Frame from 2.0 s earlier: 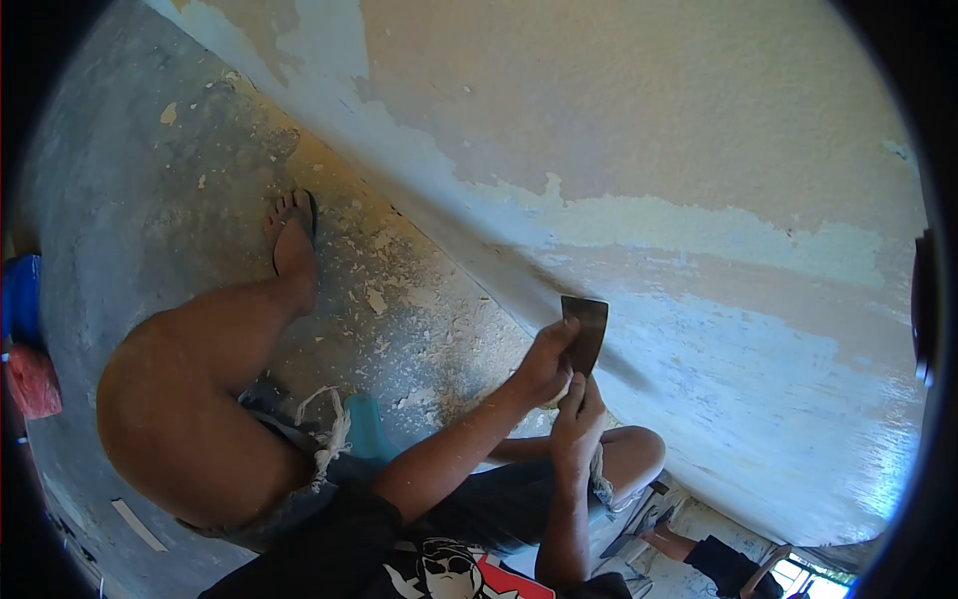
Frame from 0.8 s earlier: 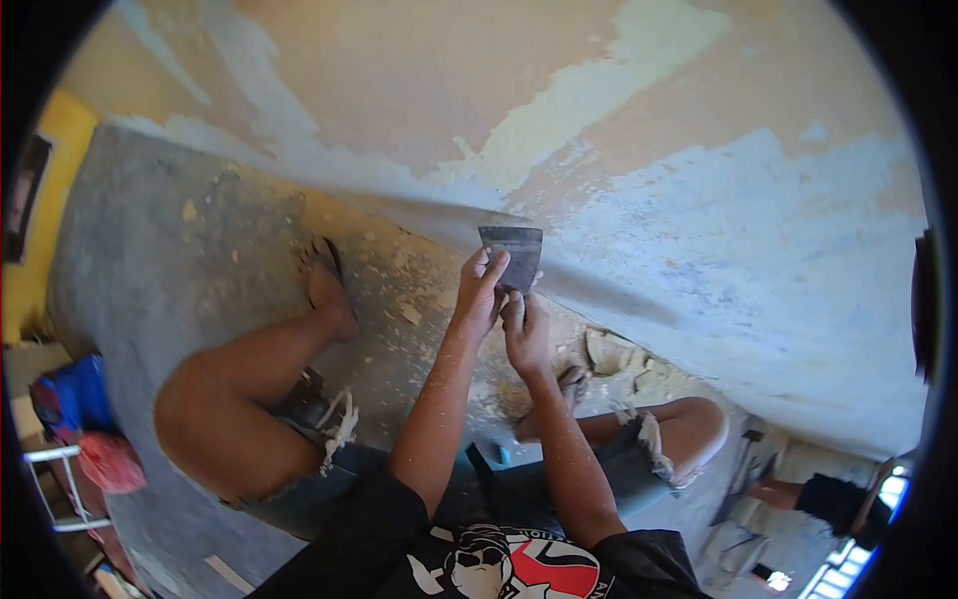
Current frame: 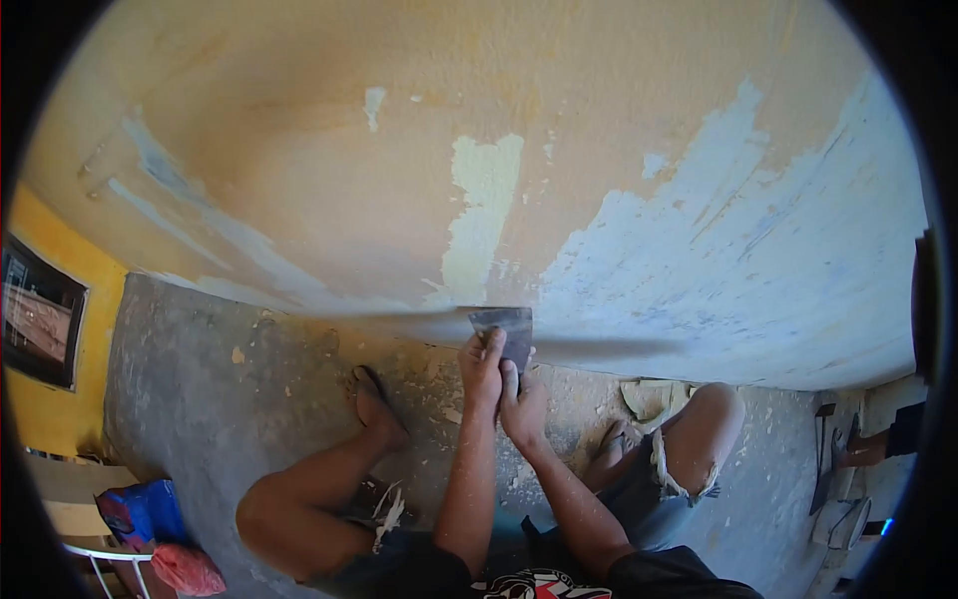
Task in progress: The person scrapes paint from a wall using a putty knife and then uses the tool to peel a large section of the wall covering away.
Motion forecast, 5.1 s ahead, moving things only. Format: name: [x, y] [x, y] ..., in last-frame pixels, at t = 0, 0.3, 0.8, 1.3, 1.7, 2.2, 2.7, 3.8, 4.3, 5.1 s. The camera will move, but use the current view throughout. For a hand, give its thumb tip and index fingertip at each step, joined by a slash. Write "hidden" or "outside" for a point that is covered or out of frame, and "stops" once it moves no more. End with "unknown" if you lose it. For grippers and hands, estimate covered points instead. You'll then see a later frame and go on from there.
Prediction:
left hand: [499, 328]/[509, 330] [495, 331]/[501, 331] [496, 331]/[501, 333] [500, 333]/[508, 334] [494, 338]/[500, 337] [496, 334]/[503, 334] [501, 336]/[509, 336] [499, 326]/[505, 327] [494, 308]/[502, 312] [484, 333]/[509, 332]
right hand: [512, 358]/[505, 364] [501, 360]/[494, 377] [507, 359]/[499, 369] [504, 364]/[495, 374] [506, 368]/[499, 380] [505, 361]/[499, 374] [507, 362]/[502, 376] [503, 359]/[494, 379] [503, 344]/[499, 360] [511, 390]/[519, 368]

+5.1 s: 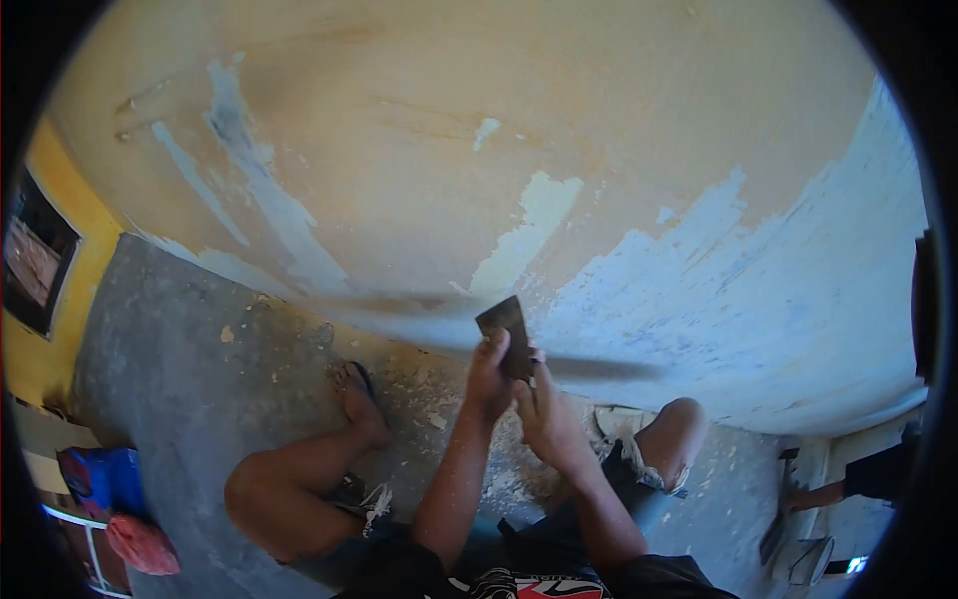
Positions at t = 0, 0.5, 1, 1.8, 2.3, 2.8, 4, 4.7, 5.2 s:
metal putty knife with wooden handle: [513, 343] [533, 334] [550, 340] [533, 335] [505, 318] [531, 332] [540, 338] [552, 344] [558, 349]
left hand: [499, 335]/[518, 338] [511, 318]/[536, 322] [531, 325]/[556, 333] [515, 327]/[540, 331] [481, 313]/[516, 324] [503, 314]/[528, 320] [513, 320]/[538, 330] [530, 328]/[554, 340] [538, 335]/[564, 344]
right hand: [523, 382]/[527, 367] [541, 362]/[543, 378] [555, 374]/[558, 384] [540, 367]/[545, 377] [514, 353]/[523, 363] [524, 361]/[532, 371] [534, 369]/[545, 364] [550, 375]/[558, 378] [562, 381]/[570, 384]

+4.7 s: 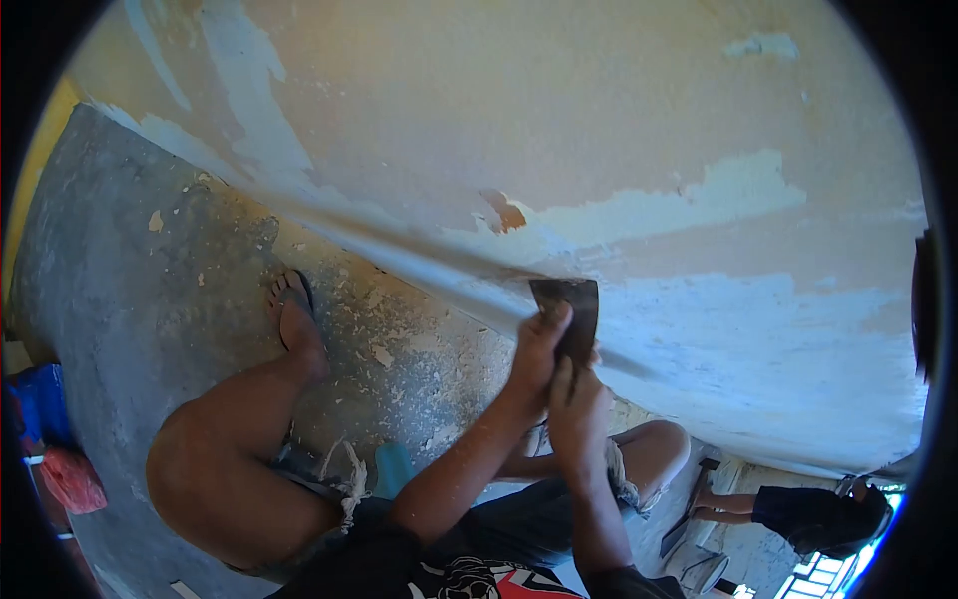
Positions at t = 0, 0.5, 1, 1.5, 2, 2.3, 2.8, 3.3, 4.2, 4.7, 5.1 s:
metal putty knife with wooden handle: [576, 326] [581, 334] [598, 342] [543, 310] [579, 341] [560, 327] [572, 333] [516, 285] [483, 316] stops
left hand: [559, 302]/[582, 323] [566, 313]/[591, 331] [579, 319]/[601, 338] [519, 289]/[555, 311] [561, 319]/[585, 341] [539, 305]/[567, 324] [552, 311]/[573, 333] [497, 275]/[532, 293] [488, 304]/[492, 307] [489, 291]/[488, 297] [487, 299]/[485, 308]
right hand: [565, 365]/[567, 365] [576, 375]/[578, 376] [583, 379]/[582, 381] [551, 356]/[554, 353] [566, 380]/[564, 390] [555, 371]/[557, 377] [565, 369]/[570, 362] [522, 340]/[530, 345] [476, 329]/[454, 337] [464, 322]/[446, 330] [470, 323]/[453, 336]

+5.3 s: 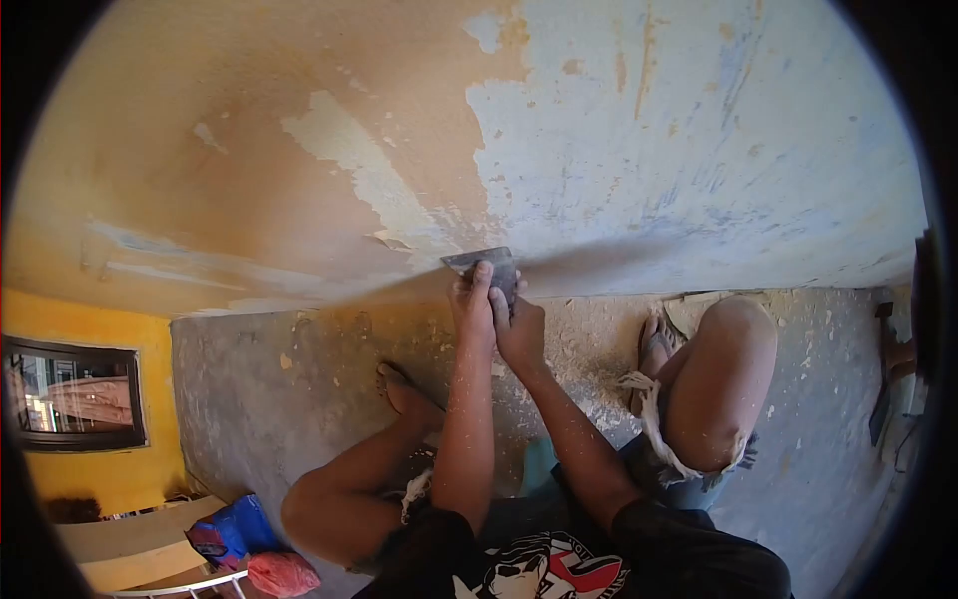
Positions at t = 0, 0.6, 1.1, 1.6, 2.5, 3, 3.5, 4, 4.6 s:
metal putty knife with wooden handle: [500, 279] [501, 293] [476, 341] [467, 318] [483, 296] [477, 292] [472, 281] [475, 289] [469, 273]
left hand: [483, 273]/[496, 275] [486, 279]/[497, 281] [456, 322]/[471, 321] [449, 308]/[466, 297] [466, 286]/[478, 287] [457, 281]/[476, 280] [445, 270]/[469, 269] [454, 275]/[468, 277] [444, 259]/[458, 261]
right hand: [494, 292]/[495, 305] [494, 308]/[499, 327] [476, 370]/[495, 355] [479, 362]/[481, 371] [483, 321]/[480, 327] [480, 314]/[479, 318] [475, 305]/[478, 289] [471, 317]/[466, 321] [467, 306]/[465, 302]

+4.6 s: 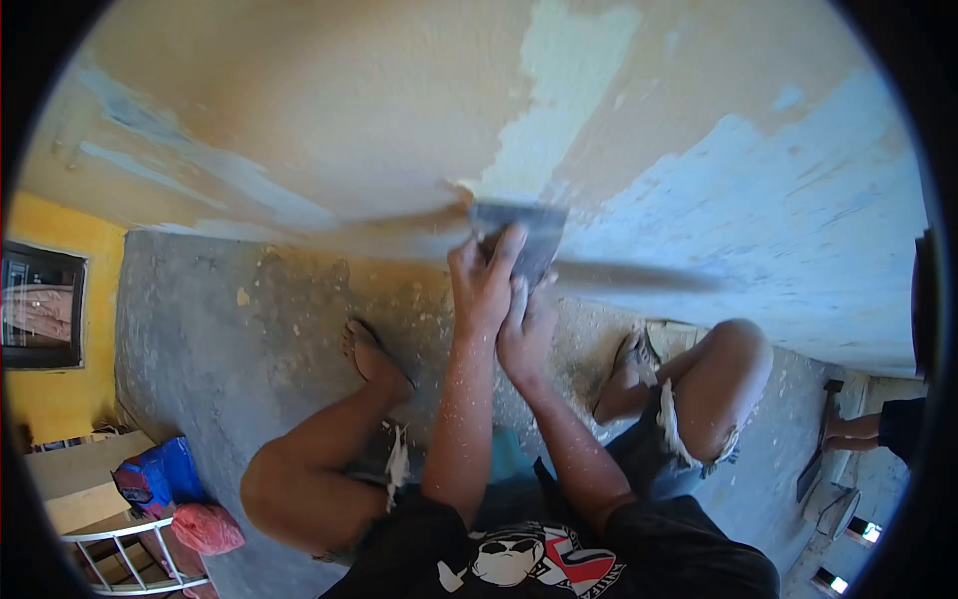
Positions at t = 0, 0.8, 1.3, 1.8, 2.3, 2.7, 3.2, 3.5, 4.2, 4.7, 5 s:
metal putty knife with wooden handle: [531, 252] [530, 266] [535, 264] [530, 271] [530, 272] [486, 287] [688, 345] [562, 266] [567, 275] [588, 275] [598, 294]
left hand: [522, 231]/[528, 237] [522, 249]/[528, 258] [523, 245]/[527, 253] [521, 252]/[524, 258] [517, 251]/[521, 258] [457, 257]/[480, 257] [620, 317]/[655, 358] [511, 275]/[551, 287] [522, 271]/[553, 277] [556, 279]/[542, 263] [654, 313]/[600, 246]
right hand: [516, 284]/[506, 279] [517, 295]/[510, 289] [523, 288]/[507, 293] [519, 295]/[509, 291] [511, 299]/[498, 302] [519, 356]/[547, 321] [834, 490]/[778, 395] [615, 379]/[633, 370] [584, 330]/[610, 346] [584, 391]/[624, 366] [610, 416]/[652, 382]

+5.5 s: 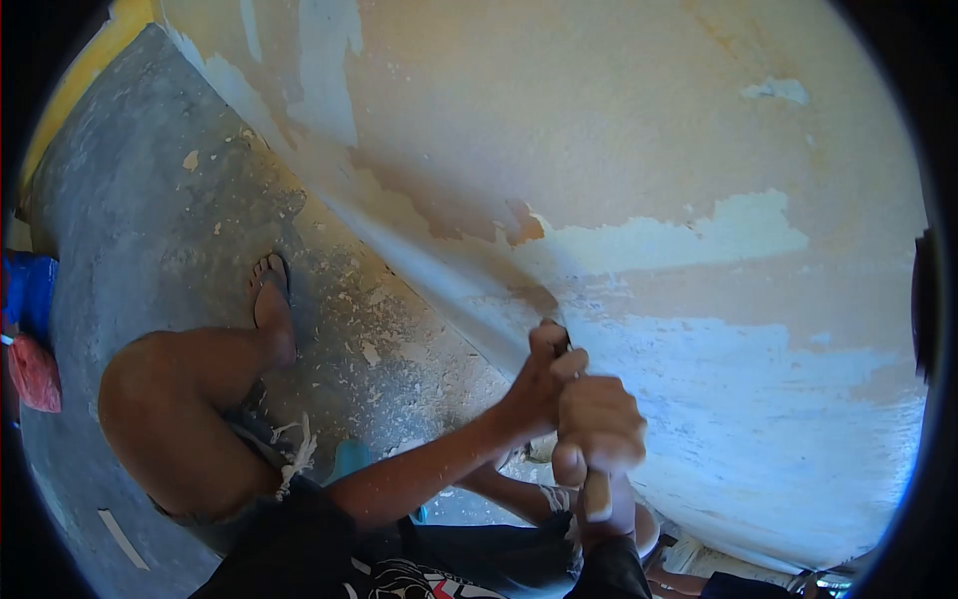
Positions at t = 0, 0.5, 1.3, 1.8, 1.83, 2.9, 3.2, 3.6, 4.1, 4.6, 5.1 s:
metal putty knife with wooden handle: [570, 352] [564, 338] [577, 353] [580, 350] [578, 349] [581, 336] [554, 331] [560, 326] [543, 330] [538, 333] [544, 341]
left hand: [594, 386]/[593, 366] [597, 382]/[597, 361] [598, 370]/[595, 355] [600, 373]/[595, 357] [604, 373]/[598, 361] [614, 366]/[610, 356] [587, 352]/[582, 332] [583, 357]/[576, 335] [580, 359]/[570, 335] [574, 352]/[562, 340] [561, 364]/[554, 345]
right hand: [567, 445]/[588, 455] [572, 412]/[584, 429] [581, 444]/[593, 442] [565, 453]/[583, 450] [563, 454]/[583, 451] [564, 456]/[588, 454] [541, 415]/[561, 416] [522, 419]/[556, 424] [517, 424]/[544, 427] [509, 420]/[539, 423] [507, 411]/[534, 423]

